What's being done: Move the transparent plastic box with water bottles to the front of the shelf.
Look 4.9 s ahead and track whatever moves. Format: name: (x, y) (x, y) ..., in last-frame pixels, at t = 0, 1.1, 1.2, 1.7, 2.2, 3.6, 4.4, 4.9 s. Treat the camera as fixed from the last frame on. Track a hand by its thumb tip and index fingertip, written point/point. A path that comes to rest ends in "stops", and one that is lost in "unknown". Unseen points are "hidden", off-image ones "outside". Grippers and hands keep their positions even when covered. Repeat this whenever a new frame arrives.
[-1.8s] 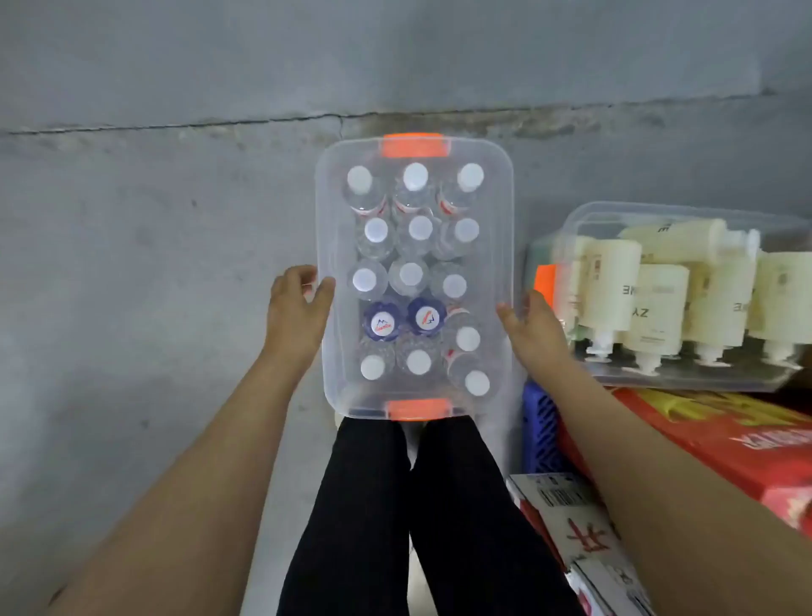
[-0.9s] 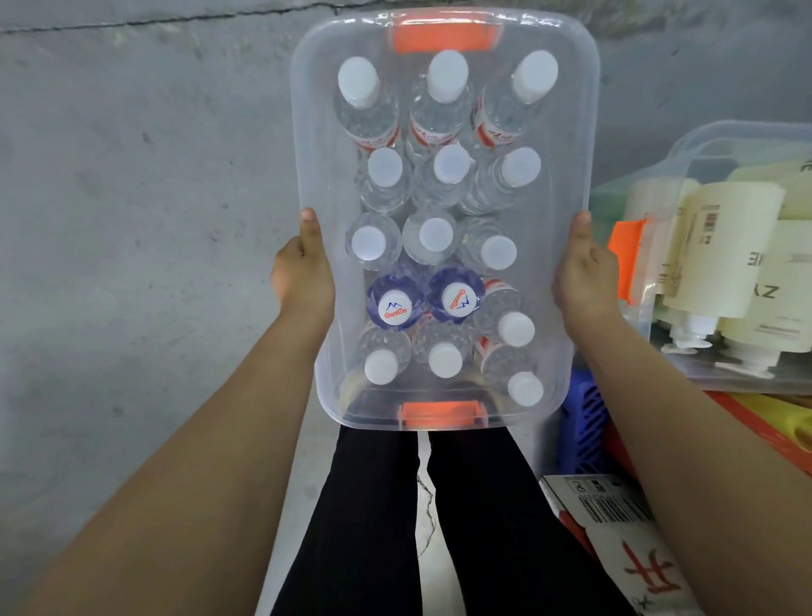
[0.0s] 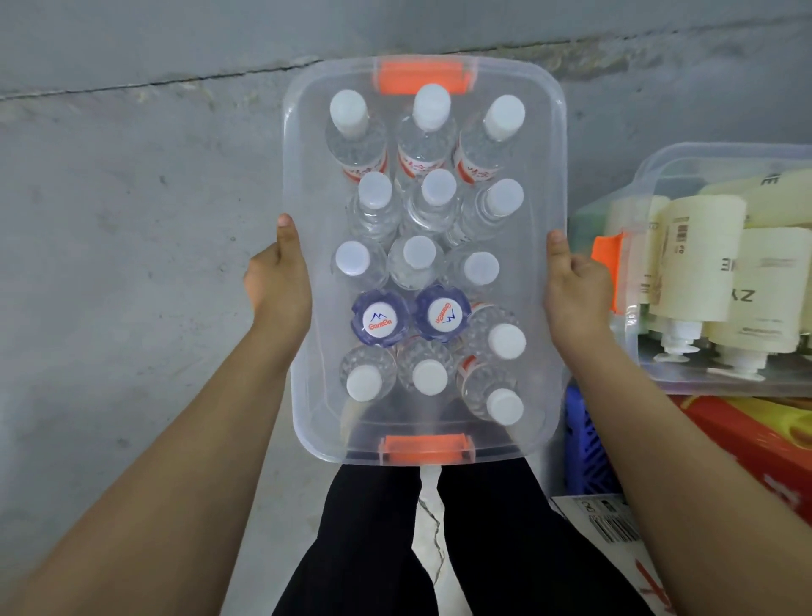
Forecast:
transparent plastic box with orange latches: (425, 263) hidden hidden hidden hidden hidden outside outside
white-capped water bottle with red and white label: (426, 368) hidden hidden hidden hidden hidden outside outside
white-capped water bottle with red and white label: (491, 391) hidden hidden hidden hidden hidden outside outside
white-capped water bottle with red and white label: (494, 334) hidden hidden hidden hidden hidden outside outside
purple-tinted Ganten water bottle: (379, 318) hidden hidden hidden hidden hidden outside outside

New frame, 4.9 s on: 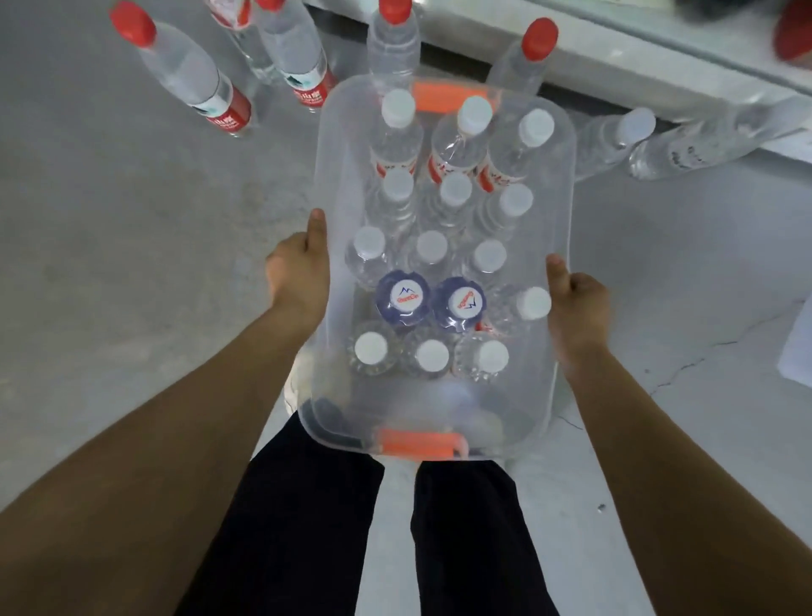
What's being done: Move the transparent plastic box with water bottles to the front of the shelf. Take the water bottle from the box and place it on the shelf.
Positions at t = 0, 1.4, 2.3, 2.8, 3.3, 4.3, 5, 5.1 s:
transparent plastic box with orange latches: (436, 271) (425, 304) stops
white-capped water bottle with red and white label: (429, 354) (415, 388) (415, 388) (415, 388) (418, 395) (426, 442) hidden hidden
white-capped water bottle with red and white label: (482, 356) (466, 411) (466, 411) (466, 411) (461, 410) (492, 459) hidden hidden
white-capped water bottle with red and white label: (514, 309) (473, 369) stops
purple-tinted Ganten water bottle: (405, 298) (378, 363) stops
left hand: (311, 209)/(320, 266) (277, 262)/(255, 284) unknown
right hand: (555, 255)/(562, 305) (561, 313)/(570, 327) unknown

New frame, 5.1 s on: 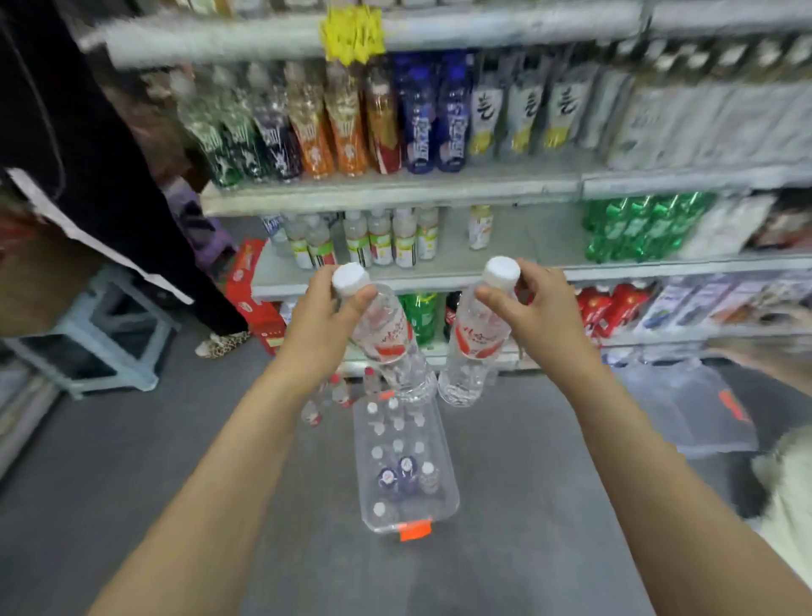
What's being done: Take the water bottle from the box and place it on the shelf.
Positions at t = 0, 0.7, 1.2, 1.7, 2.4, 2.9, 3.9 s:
white-capped water bottle with red and white label: (387, 337) outside outside outside outside outside outside
white-capped water bottle with red and white label: (478, 334) outside outside outside outside outside outside

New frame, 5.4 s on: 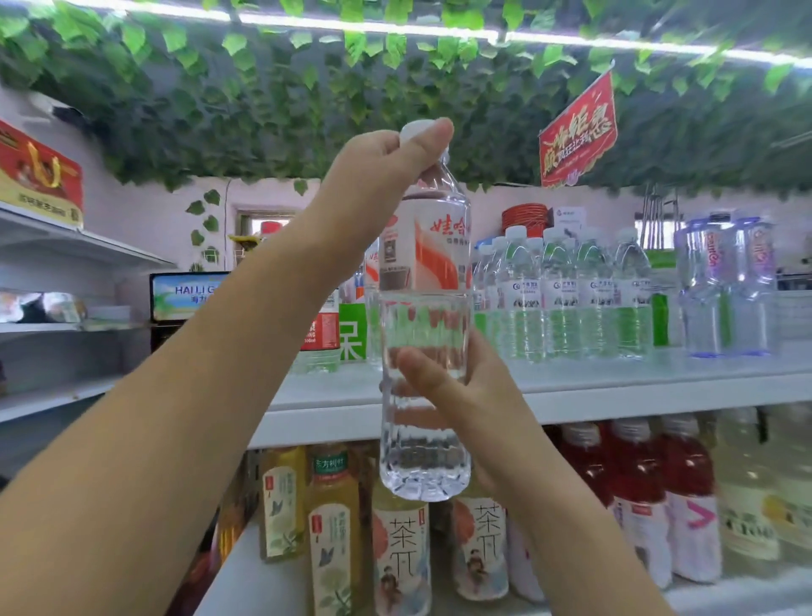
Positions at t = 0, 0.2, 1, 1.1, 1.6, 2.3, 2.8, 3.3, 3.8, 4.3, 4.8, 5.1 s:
white-capped water bottle with red and white label: (425, 314) (435, 326) (530, 266) (533, 265) (479, 266) (473, 287) stops
left hand: (451, 113)/(435, 176) (441, 136)/(435, 187) (451, 391)/(417, 379) (451, 391)/(412, 397) (439, 391)/(410, 411) (440, 390)/(409, 406) (439, 389)/(408, 402) (437, 391)/(406, 403) (438, 390)/(414, 373) (391, 458)/(357, 392) unknown
right hand: (400, 364)/(402, 316) (418, 362)/(419, 325) (507, 276)/(511, 280) (513, 274)/(520, 279) (452, 273)/(489, 267) (458, 333)/(487, 315) (450, 329)/(487, 326) (458, 331)/(495, 327) (476, 349)/(497, 340) (595, 483)/(589, 394) unknown

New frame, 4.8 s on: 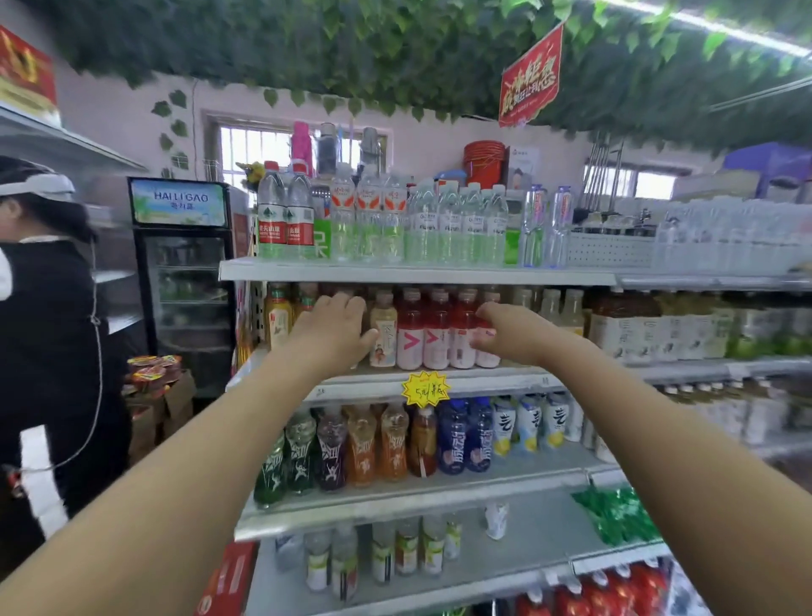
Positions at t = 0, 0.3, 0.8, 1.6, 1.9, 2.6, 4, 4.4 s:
white-capped water bottle with red and white label: hidden hidden outside outside outside outside outside (531, 521)
purple-tinted Ganten water bottle: hidden hidden outside outside outside outside outside (443, 537)
left hand: (377, 326)/(360, 305) (432, 447)/(405, 438) outside outside outside outside outside (419, 442)/(421, 446)
right hand: (469, 338)/(478, 309) (537, 448)/(537, 417) outside outside outside outside outside (518, 505)/(520, 493)

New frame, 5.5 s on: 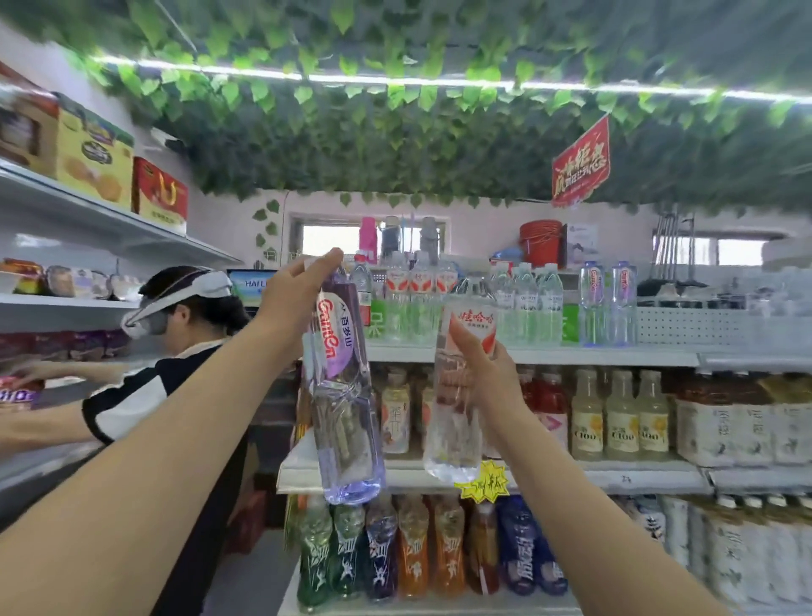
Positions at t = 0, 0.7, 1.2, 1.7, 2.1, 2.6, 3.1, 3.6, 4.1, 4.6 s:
white-capped water bottle with red and white label: (462, 381) (388, 329) (396, 285) stops
purple-tinted Ganten water bottle: (341, 385) (297, 323) (323, 305) (340, 312) (341, 314) (343, 314) (347, 320) (334, 337) (353, 386) (509, 389)
left hand: (348, 243)/(345, 265) (300, 230)/(311, 245) (331, 226)/(335, 242) (352, 237)/(353, 248) (351, 243)/(355, 253) (348, 243)/(352, 253) (354, 248)/(358, 258) (340, 241)/(343, 255) (379, 251)/(382, 275) (522, 263)/(521, 289)
right hand: (454, 322)/(458, 324) (371, 293)/(383, 297) (378, 261)/(386, 271) (378, 273)/(406, 275) (387, 305)/(397, 298) (386, 309)/(403, 308) (388, 320)/(409, 317) (377, 333)/(372, 333) (328, 431)/(352, 405) (495, 429)/(498, 412)

